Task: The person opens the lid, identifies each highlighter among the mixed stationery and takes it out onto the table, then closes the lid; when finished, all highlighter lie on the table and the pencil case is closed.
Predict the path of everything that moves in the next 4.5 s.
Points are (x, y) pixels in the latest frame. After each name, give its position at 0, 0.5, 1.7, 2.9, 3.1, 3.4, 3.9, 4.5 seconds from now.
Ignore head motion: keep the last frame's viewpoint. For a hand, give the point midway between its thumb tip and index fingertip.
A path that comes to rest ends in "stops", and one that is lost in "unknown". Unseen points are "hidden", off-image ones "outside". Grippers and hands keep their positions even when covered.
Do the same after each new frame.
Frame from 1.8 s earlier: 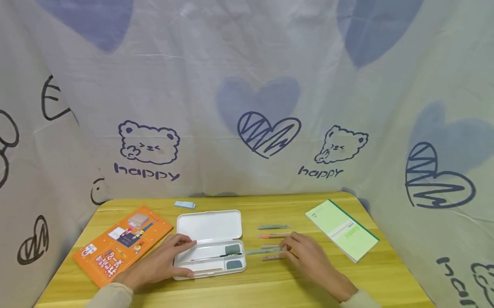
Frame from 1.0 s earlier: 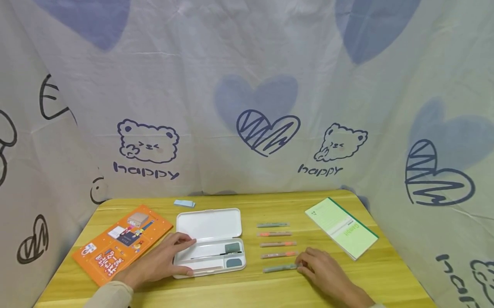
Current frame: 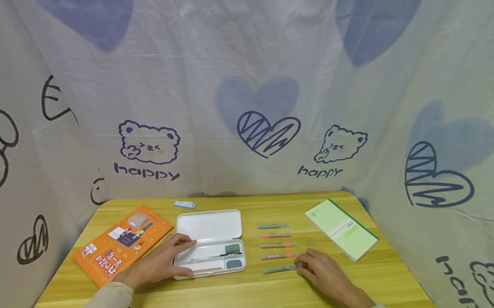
right hand: (291, 262) (293, 263) (292, 260) (291, 260) (291, 258) (283, 246) (228, 255) (209, 265)

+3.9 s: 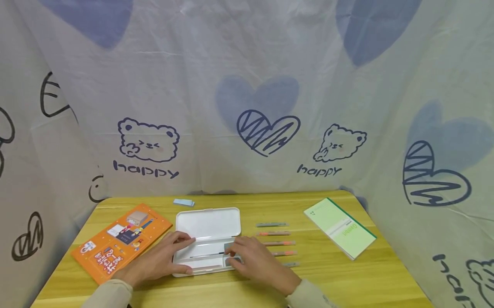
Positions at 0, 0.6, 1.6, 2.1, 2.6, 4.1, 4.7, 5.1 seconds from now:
peach-orange highlighter: (205, 268) (205, 268) (202, 268) (203, 267) (236, 250) (284, 279) (284, 279) (278, 280)
right hand: (226, 252) (208, 262) (210, 262) (211, 261) (248, 245) (291, 272) (291, 272) (285, 256)

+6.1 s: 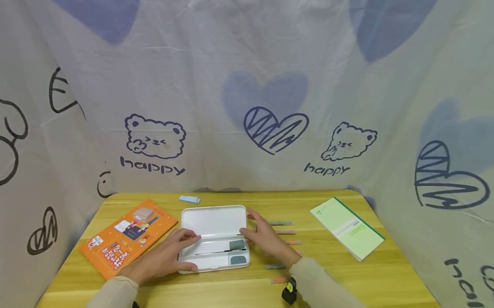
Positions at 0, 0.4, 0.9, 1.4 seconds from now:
white hinged pencil case: (214, 239) (214, 239) (214, 247) (214, 254)
left hand: (201, 246) (197, 238) (185, 221) (194, 248)
right hand: (243, 214) (242, 213) (242, 220) (236, 250)

